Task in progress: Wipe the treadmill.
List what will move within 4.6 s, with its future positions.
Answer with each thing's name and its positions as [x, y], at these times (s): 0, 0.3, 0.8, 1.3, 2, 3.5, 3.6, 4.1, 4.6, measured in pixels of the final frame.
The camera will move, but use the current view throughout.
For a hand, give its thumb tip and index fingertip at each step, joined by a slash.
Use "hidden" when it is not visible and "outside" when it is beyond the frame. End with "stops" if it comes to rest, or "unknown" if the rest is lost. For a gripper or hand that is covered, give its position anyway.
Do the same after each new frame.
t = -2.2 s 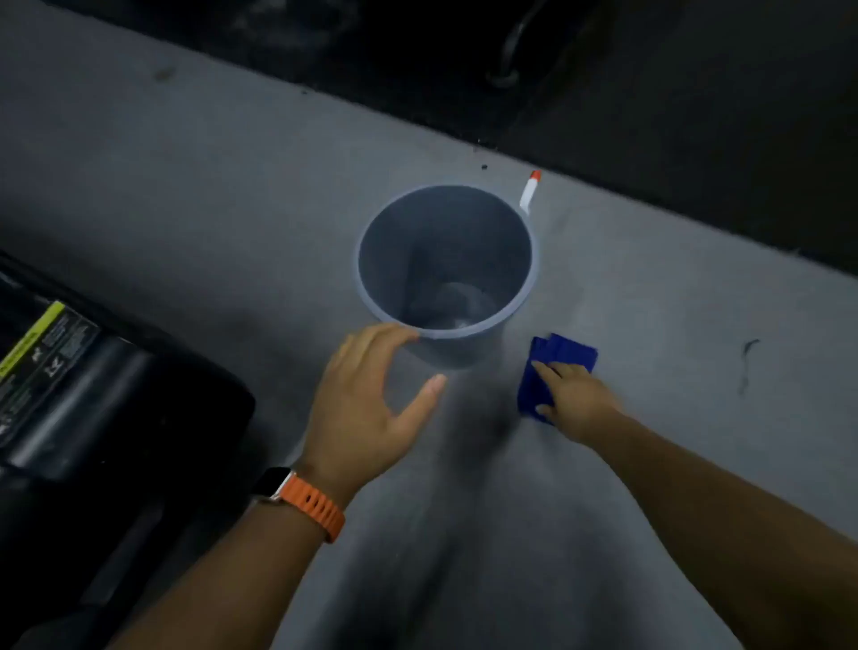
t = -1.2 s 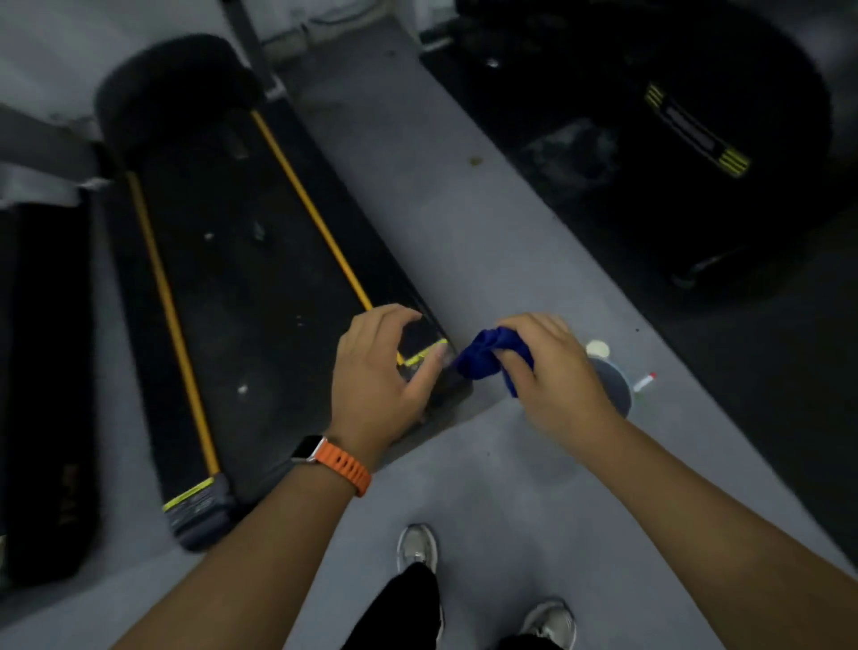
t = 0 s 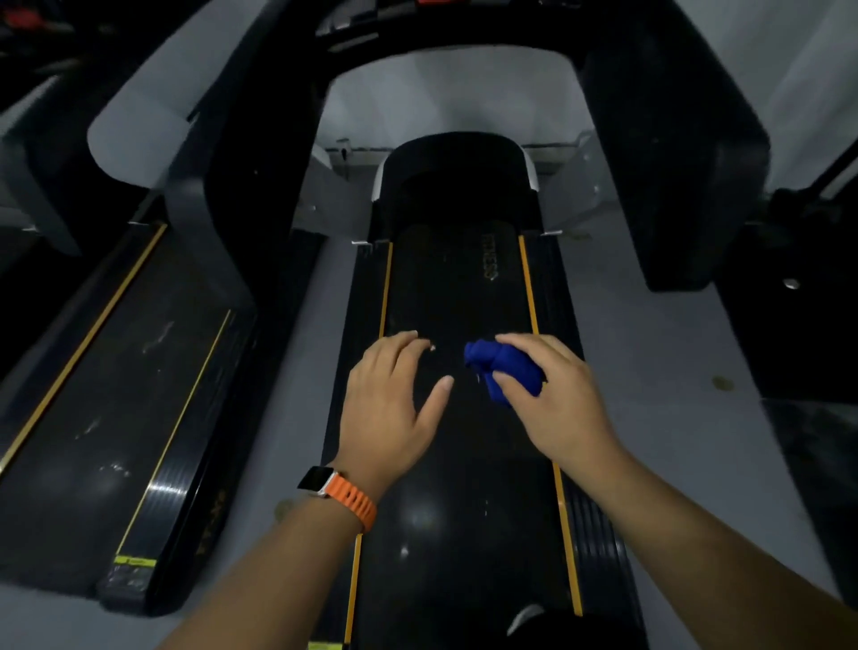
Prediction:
blue rag: [503, 365] [462, 178] [443, 94] [484, 162] [457, 253] [446, 252] [443, 257] [446, 255] [446, 239]
left hand: [446, 373]/[426, 340] [413, 194]/[400, 179] [410, 112]/[400, 105] [455, 180]/[447, 175] [433, 278]/[426, 270] stops
right hand: [500, 377]/[499, 336] [462, 185]/[460, 153] [440, 96]/[444, 78] [481, 166]/[489, 153] [456, 256]/[459, 248] [448, 259]/[450, 256] [446, 264]/[447, 259] [450, 263]/[447, 255] [447, 246]/[446, 241]

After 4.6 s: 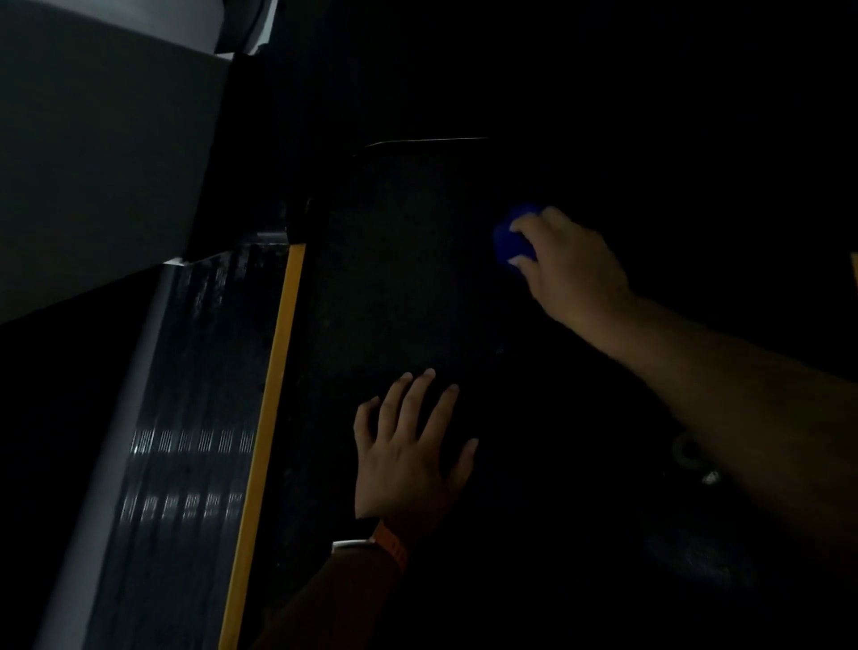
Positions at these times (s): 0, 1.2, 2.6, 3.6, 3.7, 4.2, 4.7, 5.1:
blue rag: [513, 237] [442, 269] [360, 180] [335, 282] [334, 282] [369, 299] [399, 282] [361, 280]
left hand: [468, 439]/[447, 387] [429, 422]/[398, 357] [432, 425]/[402, 361] [411, 473]/[373, 409] stops
right hand: [516, 267]/[513, 244] [453, 325]/[422, 277] [377, 214]/[366, 169] [348, 337]/[333, 307] [350, 343]/[322, 309] [364, 319]/[383, 296] [395, 330]/[384, 293] [380, 288]/[375, 273]

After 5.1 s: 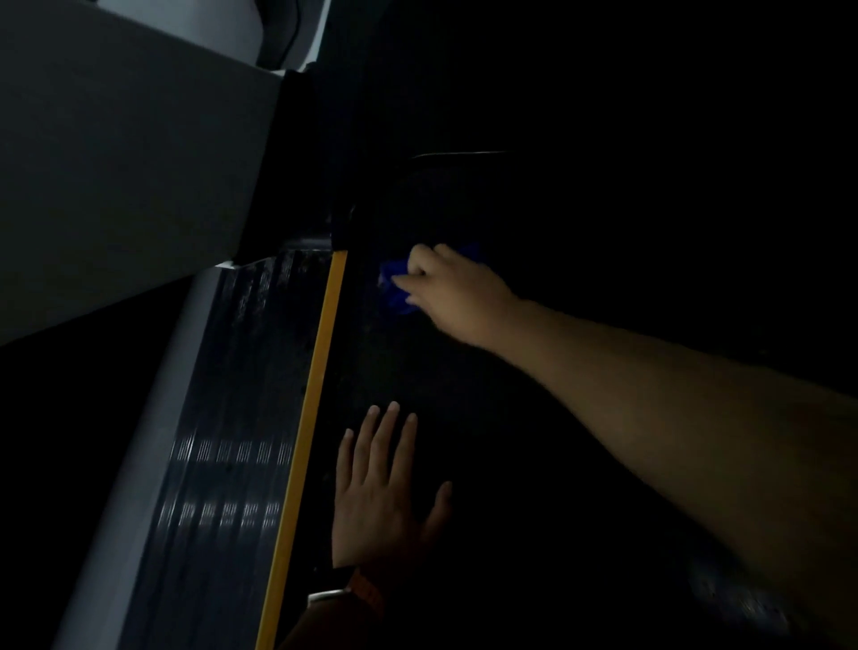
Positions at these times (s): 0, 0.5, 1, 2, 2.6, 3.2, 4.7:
blue rag: [401, 285] [427, 277] [443, 274] [483, 293] [490, 348] [552, 360] [612, 214]
left hand: [446, 478]/[408, 414] [444, 476]/[407, 413] [445, 475]/[407, 411] [444, 473]/[405, 408] [442, 475]/[404, 410] [504, 444]/[466, 381] [532, 434]/[493, 372]
right hand: [420, 293]/[415, 279] [419, 314]/[408, 273] [467, 301]/[434, 267] [502, 311]/[493, 300] [507, 373]/[493, 335] [545, 391]/[537, 362] [647, 228]/[641, 202]

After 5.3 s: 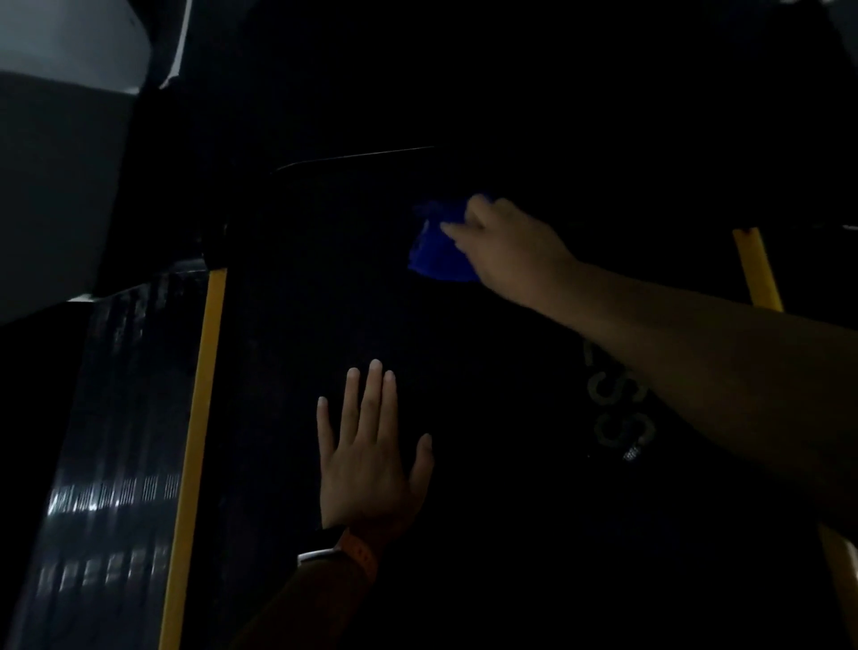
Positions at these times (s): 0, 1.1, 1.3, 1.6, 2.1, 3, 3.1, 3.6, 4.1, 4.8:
blue rag: [444, 241] [535, 299] [467, 374] [496, 377] [633, 284] [535, 195] [584, 165] [551, 356] [652, 353] [660, 409]
left hand: [422, 433]/[383, 376] [422, 432]/[384, 373] [420, 431]/[382, 374] [421, 432]/[382, 375] [424, 429]/[391, 375] [425, 433]/[395, 377] [426, 431]/[396, 374] [422, 426]/[388, 372] [485, 544]/[448, 481] [485, 542]/[447, 477]
right hand: [475, 264]/[458, 224] [560, 340]/[552, 285] [499, 413]/[480, 368] [521, 426]/[509, 369] [671, 317]/[665, 260] [562, 214]/[558, 181] [627, 191]/[635, 149] [594, 387]/[572, 339] [696, 394]/[701, 357] [692, 451]/[692, 420]

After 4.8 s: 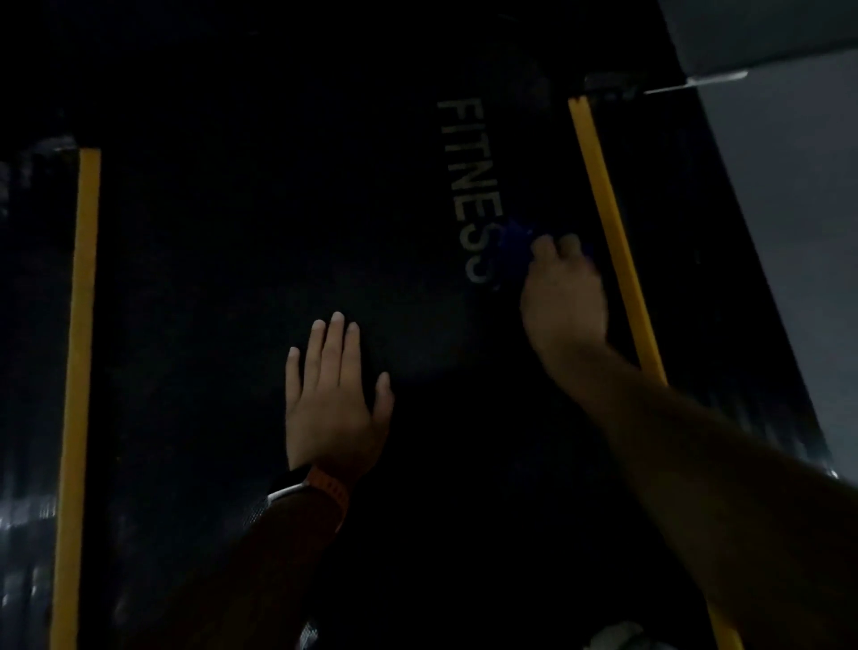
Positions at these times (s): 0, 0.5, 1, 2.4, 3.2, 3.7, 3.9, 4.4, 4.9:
blue rag: [517, 251] [484, 282] [447, 314] [486, 327] [542, 331] [507, 414] [505, 435] [586, 411] [489, 416]
left hand: [378, 372]/[343, 328] [378, 374]/[342, 328] [378, 375]/[342, 329] [383, 372]/[344, 324] [384, 375]/[344, 324] [384, 377]/[345, 326] [385, 424]/[342, 366] stops
right hand: [542, 281]/[541, 257] [517, 290]/[506, 272] [469, 349]/[453, 305] [515, 361]/[497, 303] [537, 384]/[527, 339] [522, 460]/[517, 427] [546, 467]/[523, 427] [590, 479]/[594, 433] [502, 476]/[485, 423]

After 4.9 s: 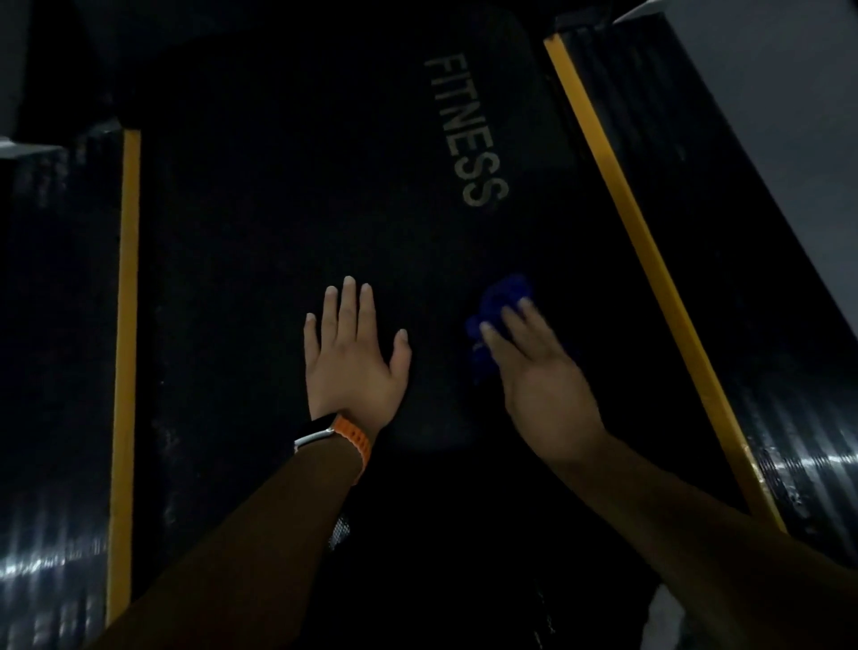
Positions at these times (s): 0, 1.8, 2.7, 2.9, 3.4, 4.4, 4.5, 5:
blue rag: [497, 319] [462, 156] [311, 242] [367, 172] [329, 243] [398, 263] [333, 352] [363, 341]
left hand: [397, 328]/[358, 288] [399, 328]/[361, 287] [300, 348]/[259, 307] [303, 348]/[260, 305] [300, 347]/[256, 303] [297, 346]/[253, 303] [298, 347]/[254, 301] [285, 352]/[250, 307]
right hand: [516, 376]/[495, 326] [485, 190]/[471, 156] [346, 253]/[325, 229] [361, 203]/[391, 187] [357, 278]/[336, 237] [412, 277]/[420, 267] [345, 369]/[350, 344] [386, 358]/[377, 335]

